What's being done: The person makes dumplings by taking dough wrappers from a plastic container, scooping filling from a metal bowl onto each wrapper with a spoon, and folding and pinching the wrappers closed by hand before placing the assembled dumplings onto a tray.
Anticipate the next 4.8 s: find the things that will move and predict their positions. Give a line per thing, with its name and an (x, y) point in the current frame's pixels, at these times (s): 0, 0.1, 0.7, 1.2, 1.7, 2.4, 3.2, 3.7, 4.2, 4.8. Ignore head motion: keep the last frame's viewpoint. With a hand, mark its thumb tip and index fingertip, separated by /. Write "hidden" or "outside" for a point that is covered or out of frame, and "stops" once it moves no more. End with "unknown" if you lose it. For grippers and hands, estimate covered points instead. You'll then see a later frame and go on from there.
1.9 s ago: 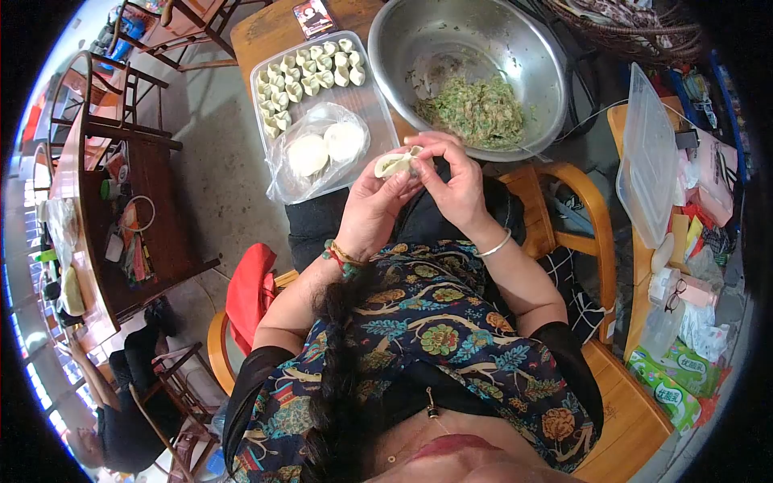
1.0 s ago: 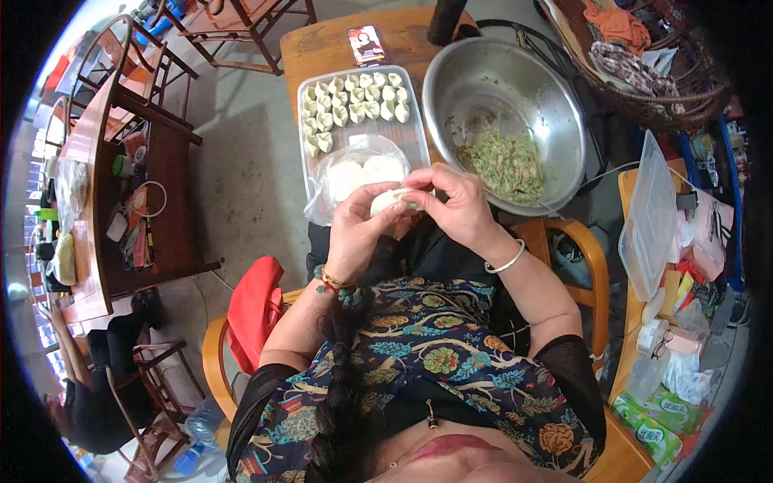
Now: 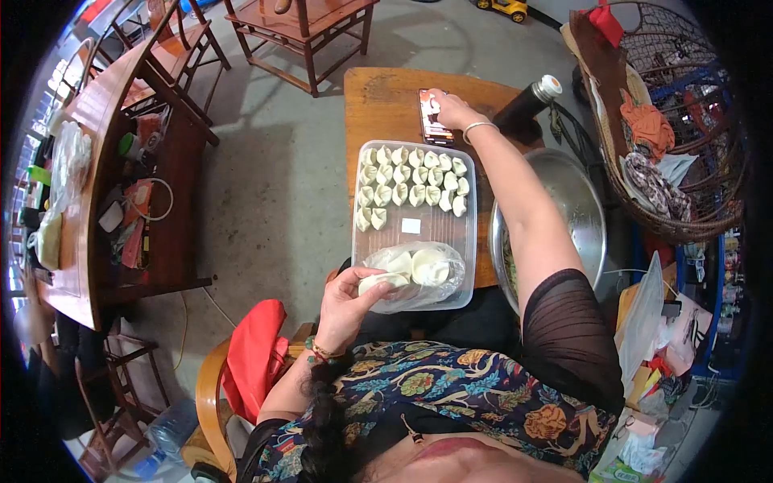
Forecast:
dumpling wrapper with filling: (382, 283) (377, 287) (430, 354) (451, 374) (458, 370) (472, 369) (473, 361) (476, 355) (479, 359) (487, 358)
left hand: (385, 286)/(385, 274) (381, 290)/(381, 276) (426, 356)/(429, 342) (458, 379)/(456, 361) (459, 374)/(457, 360) (471, 371)/(469, 358) (472, 360)/(469, 348) (462, 353)/(460, 342) (470, 356)/(469, 344) (477, 356)/(478, 343)
right hand: (438, 115)/(435, 95) (438, 107)/(435, 85) (460, 364)/(456, 334) (469, 373)/(465, 366) (472, 373)/(474, 367) (490, 370)/(494, 368) (493, 358)/(492, 356) (488, 361)/(489, 354) (494, 366)/(500, 360) (503, 357)/(508, 354)

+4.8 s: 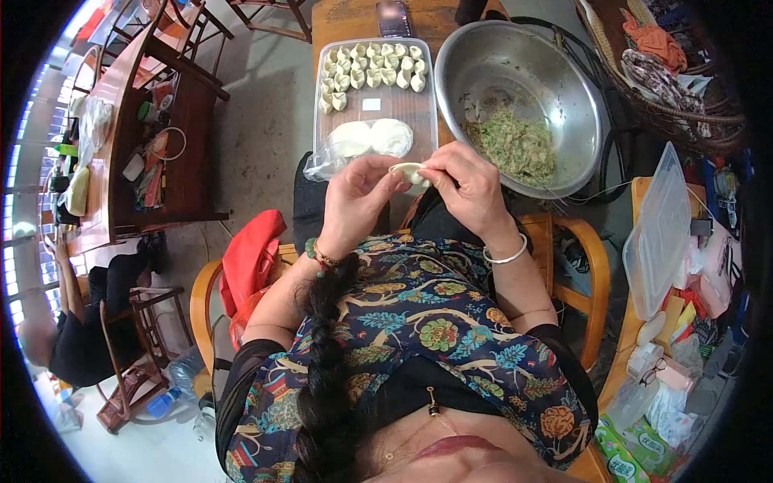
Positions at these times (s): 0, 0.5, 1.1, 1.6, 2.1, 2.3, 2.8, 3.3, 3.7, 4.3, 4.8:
dumpling wrapper with filling: (409, 175) (409, 179) (408, 177) (408, 179) (405, 182) (409, 180) (394, 184) (398, 175) (395, 165) (363, 150) (345, 108)
left hand: (396, 173)/(401, 163) (398, 181)/(398, 174) (395, 180)/(396, 171) (365, 152)/(421, 161) (361, 154)/(422, 171) (355, 152)/(419, 163) (361, 153)/(412, 156) (373, 165)/(403, 152) (377, 169)/(400, 143) (363, 160)/(363, 130) (324, 152)/(314, 125)
right hand: (428, 173)/(432, 167) (417, 179)/(418, 167) (414, 176)/(417, 166) (412, 174)/(413, 164) (402, 190)/(403, 183) (401, 189)/(391, 168) (400, 187)/(388, 175) (397, 189)/(390, 148) (401, 177)/(394, 144) (375, 152)/(386, 159) (346, 104)/(350, 108)

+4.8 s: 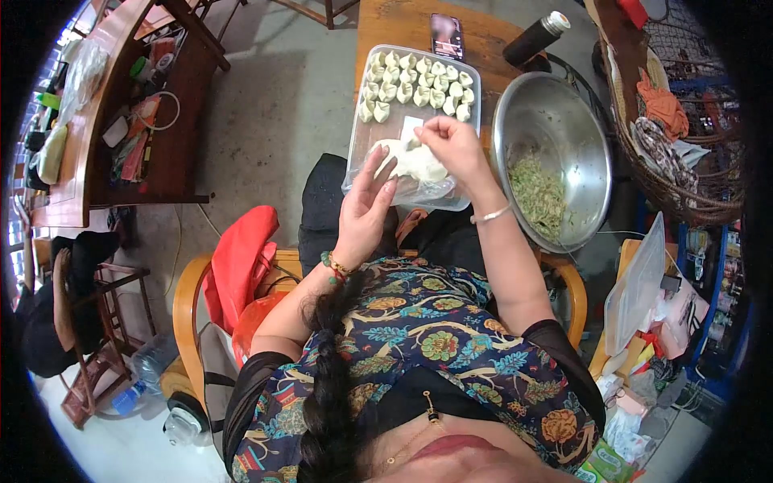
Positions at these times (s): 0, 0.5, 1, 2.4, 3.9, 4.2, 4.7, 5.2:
dumpling wrapper with filling: (414, 135) (400, 115) stops
left hand: (392, 185)/(380, 147) (363, 191)/(369, 170) (365, 195)/(374, 177) (378, 205)/(361, 178) (375, 188)/(367, 187) (377, 184)/(368, 183) (374, 190)/(372, 167) (251, 440)/(178, 389)
right hand: (415, 131)/(417, 136) (400, 110)/(406, 112) (396, 106)/(403, 109) (404, 164)/(408, 163) (402, 175)/(403, 168) (401, 172)/(404, 167) (396, 160)/(393, 150) (393, 164)/(389, 154)

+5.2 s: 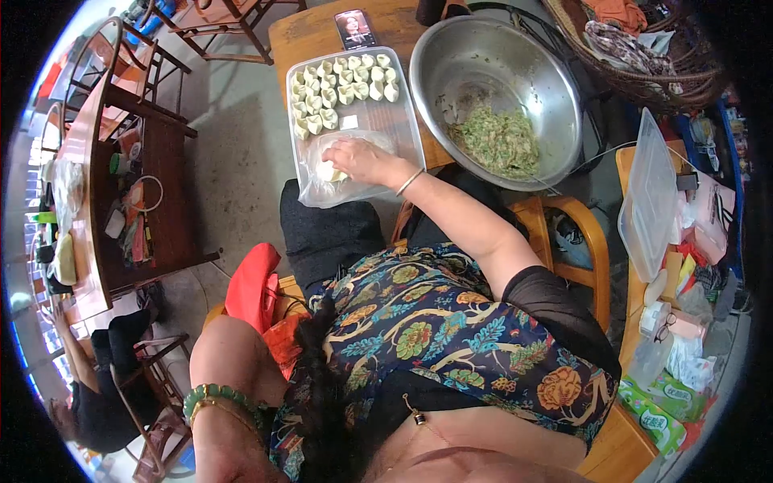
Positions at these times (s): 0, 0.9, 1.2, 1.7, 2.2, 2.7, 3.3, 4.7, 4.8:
dumpling wrapper with filling: hidden hidden (335, 165) (329, 141) (401, 186) (458, 193) (471, 189) (466, 183) (463, 183)
metal spoon: (531, 179) (531, 179) (531, 179) (531, 179) (531, 179) (545, 165) (537, 168) (525, 169) (522, 168)
left hand: (177, 404)/(129, 363) outside outside/(122, 453) (319, 175)/(363, 174) (401, 175)/(412, 170) (461, 173)/(466, 187) (472, 161)/(477, 184) (471, 161)/(471, 177) (468, 163)/(470, 177)
right hand: (335, 167)/(328, 159) (338, 171)/(331, 162) (331, 153)/(323, 144) (339, 137)/(334, 126) (527, 163)/(538, 148) (566, 167)/(567, 166) (559, 176)/(557, 173) (547, 169)/(542, 171) (545, 169)/(539, 172)

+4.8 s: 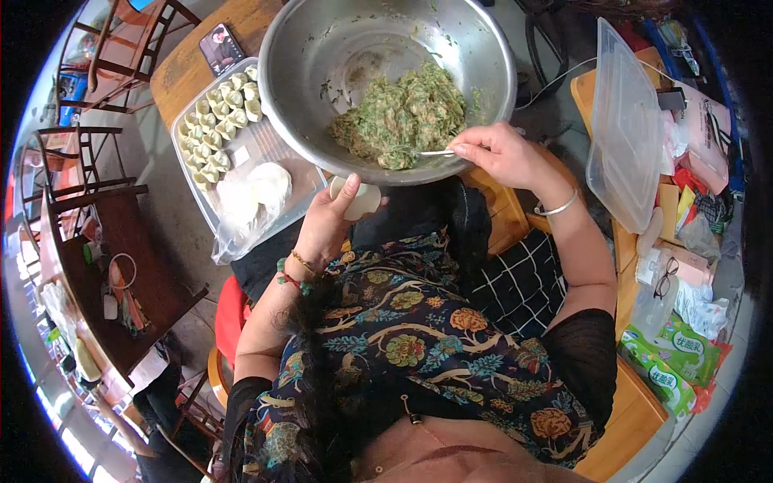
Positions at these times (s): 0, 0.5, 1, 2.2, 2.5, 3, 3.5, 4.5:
dumpling wrapper with filling: (356, 197) (306, 216) (295, 228) (284, 226) (280, 225) (289, 213) (294, 222) (295, 226)
metal spoon: (428, 153) (357, 194) (322, 240) (315, 237) (311, 246) (310, 209) (449, 129) (316, 241)
left hand: (351, 175)/(368, 181) (306, 228)/(309, 186) (294, 228)/(298, 198) (250, 223)/(275, 197) (239, 223)/(272, 188) (252, 214)/(283, 187) (253, 215)/(299, 188) (255, 222)/(295, 199)
right hand: (456, 149)/(453, 151) (402, 199)/(396, 189) (367, 245)/(348, 234) (373, 244)/(368, 232) (362, 251)/(355, 239) (366, 231)/(352, 215) (476, 123)/(479, 119) (368, 228)/(368, 220)

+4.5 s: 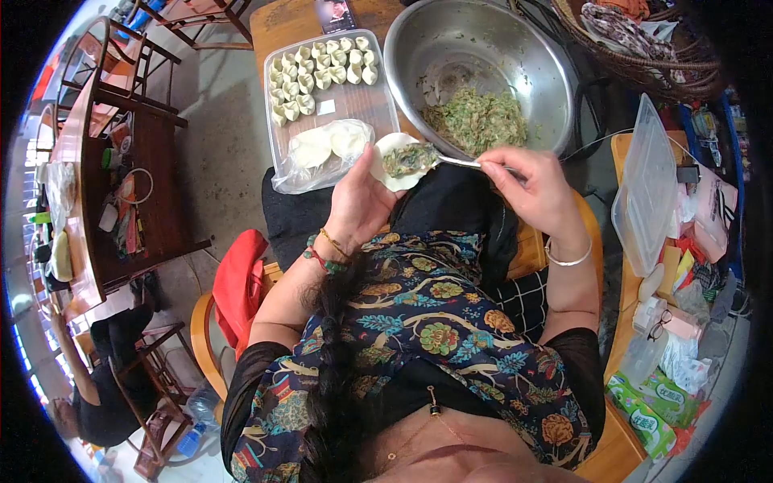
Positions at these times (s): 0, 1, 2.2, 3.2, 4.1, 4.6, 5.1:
dumpling wrapper with filling: (399, 162) (393, 167) (389, 171) (389, 182) (385, 175) (387, 178) (392, 179)
metal spoon: (447, 159) (519, 168) stops
left hand: (367, 142)/(403, 141) (351, 143)/(395, 143) (394, 174)/(403, 155) (392, 183)/(391, 172) (389, 178)/(390, 168) (393, 174)/(391, 163) (397, 181)/(395, 176)
right hand: (486, 166)/(483, 163) (451, 200)/(446, 168) (409, 169)/(412, 162) (403, 175)/(405, 169) (405, 177)/(412, 175) stops

